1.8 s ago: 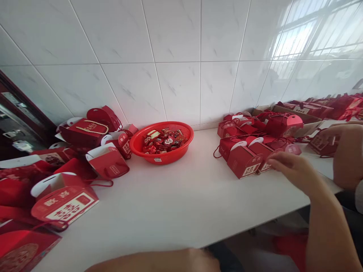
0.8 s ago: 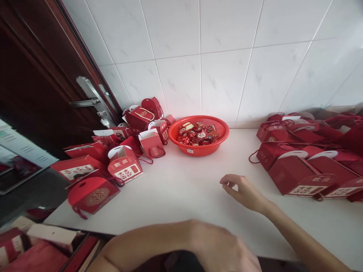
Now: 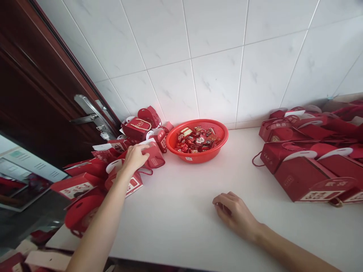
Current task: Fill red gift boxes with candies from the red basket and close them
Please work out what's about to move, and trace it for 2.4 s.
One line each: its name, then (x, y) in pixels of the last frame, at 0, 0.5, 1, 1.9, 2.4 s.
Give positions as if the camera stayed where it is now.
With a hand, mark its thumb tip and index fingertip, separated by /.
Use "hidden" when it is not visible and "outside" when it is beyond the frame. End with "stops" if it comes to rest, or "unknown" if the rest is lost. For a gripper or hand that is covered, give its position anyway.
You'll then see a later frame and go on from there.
small red gift box with rope handle: (152, 154) (167, 179) (213, 187) (214, 192) (210, 190)
left hand: (146, 153)/(150, 148) (157, 166)/(160, 164) (210, 201)/(218, 207) (210, 201)/(216, 184) (207, 180)/(214, 176)
right hand: (219, 203)/(215, 210) (221, 196)/(217, 198) (223, 180)/(239, 189) (230, 177)/(238, 189) (229, 174)/(230, 194)

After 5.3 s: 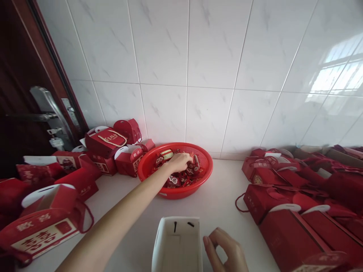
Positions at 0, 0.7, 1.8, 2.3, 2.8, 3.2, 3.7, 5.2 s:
red candy packet with white label: hidden hidden (233, 214) (234, 220) (230, 223) (231, 224) (231, 225) (243, 224)
left hand: (184, 165)/(193, 166) (189, 168)/(187, 167) (231, 211)/(235, 209) (164, 168)/(163, 171) (170, 176)/(169, 172) (177, 160)/(171, 166) (173, 160)/(166, 166) (230, 200)/(236, 204)
right hand: (205, 234)/(210, 258) (206, 233)/(212, 259) (235, 213)/(222, 216) (237, 214)/(224, 213) (229, 216)/(219, 216) (229, 216)/(219, 216) (226, 221)/(218, 216) (241, 222)/(232, 209)

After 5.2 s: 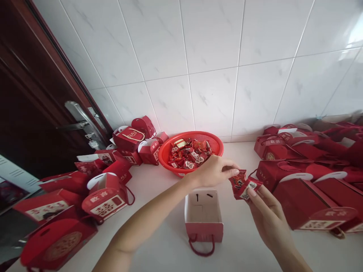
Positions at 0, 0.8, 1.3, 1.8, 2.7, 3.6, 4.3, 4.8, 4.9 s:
red candy packet with white label: (250, 189) (252, 187) (251, 189) (249, 190) (246, 192) stops
dark red patterned candy packet: (238, 183) (238, 181) (237, 182) (235, 183) (232, 185) stops
small orange-red wrapped candy: hidden hidden hidden hidden (187, 152) (182, 146) (180, 145) (186, 153) (185, 151)
left hand: (239, 172)/(244, 176) (184, 155)/(184, 152) (184, 150)/(181, 148) unknown
right hand: (248, 188)/(240, 179) (251, 184)/(246, 180) (250, 186)/(244, 183) (247, 186)/(241, 184) (245, 188)/(238, 184) stops

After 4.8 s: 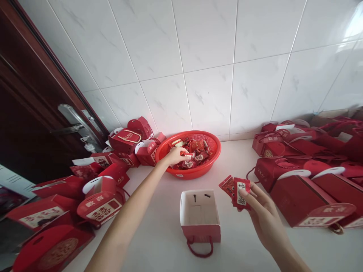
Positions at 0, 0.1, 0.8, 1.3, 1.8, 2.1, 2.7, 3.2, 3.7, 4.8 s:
red candy packet with white label: (242, 193) (242, 193) (241, 194) (241, 193) (243, 192) (248, 190) (258, 184) (257, 188) (254, 193) (250, 193)
red and cream candy packet: hidden hidden (184, 149) (187, 144) (229, 189) (231, 187) (249, 184) (242, 182) (237, 183) (231, 186)
small orange-red wrapped candy: (183, 153) (182, 151) (178, 146) (174, 142) (214, 169) (216, 169) (223, 179) (216, 175) stops
left hand: (191, 159)/(188, 157) (190, 155)/(188, 153) (184, 145)/(182, 145) (186, 139)/(184, 140) (234, 177)/(233, 172) (237, 174)/(233, 163) (245, 186)/(244, 173) (239, 188)/(239, 180) (237, 189)/(234, 179) (238, 186)/(236, 190)
right hand: (240, 188)/(235, 186) (240, 188)/(235, 186) (239, 189)/(234, 187) (239, 188)/(234, 186) (241, 189)/(233, 185) (240, 192)/(236, 183) (246, 188)/(244, 179) (247, 188)/(242, 182) (249, 184)/(241, 183) (243, 189)/(236, 188)

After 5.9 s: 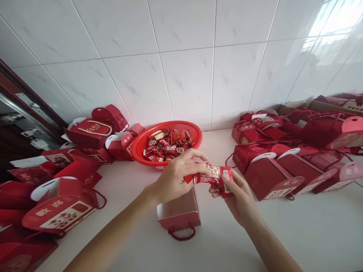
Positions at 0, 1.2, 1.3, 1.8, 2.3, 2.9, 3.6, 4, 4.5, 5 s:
red and cream candy packet: (209, 174) (211, 172) (210, 172) (211, 171) (214, 172) (216, 172) (216, 173) stops
small orange-red wrapped candy: (189, 178) (187, 173) (187, 173) (186, 171) (190, 175) (190, 173) (190, 170) (191, 173) (194, 175) (197, 172)
left hand: (196, 172)/(211, 177) (207, 180)/(211, 163) (206, 179)/(210, 163) (205, 176)/(209, 163) (208, 177)/(213, 161) (203, 169)/(204, 160) (209, 175)/(213, 168) (209, 173)/(217, 171) (209, 173)/(219, 173) (211, 168)/(213, 179)

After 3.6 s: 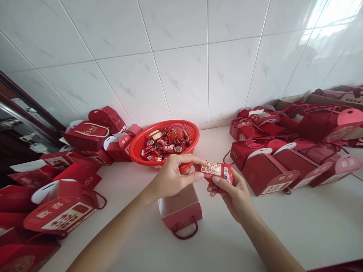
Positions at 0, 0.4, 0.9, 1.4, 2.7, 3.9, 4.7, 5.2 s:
small orange-red wrapped candy: (185, 168) (186, 171) (189, 173) (192, 170) (187, 172) (183, 170) (177, 174) (178, 174)
left hand: (204, 173)/(208, 166) (203, 170)/(212, 168) (203, 170)/(214, 170) (205, 166)/(208, 176) (200, 171)/(201, 181) (199, 168)/(204, 170) (197, 170)/(204, 167) (194, 171)/(203, 166)

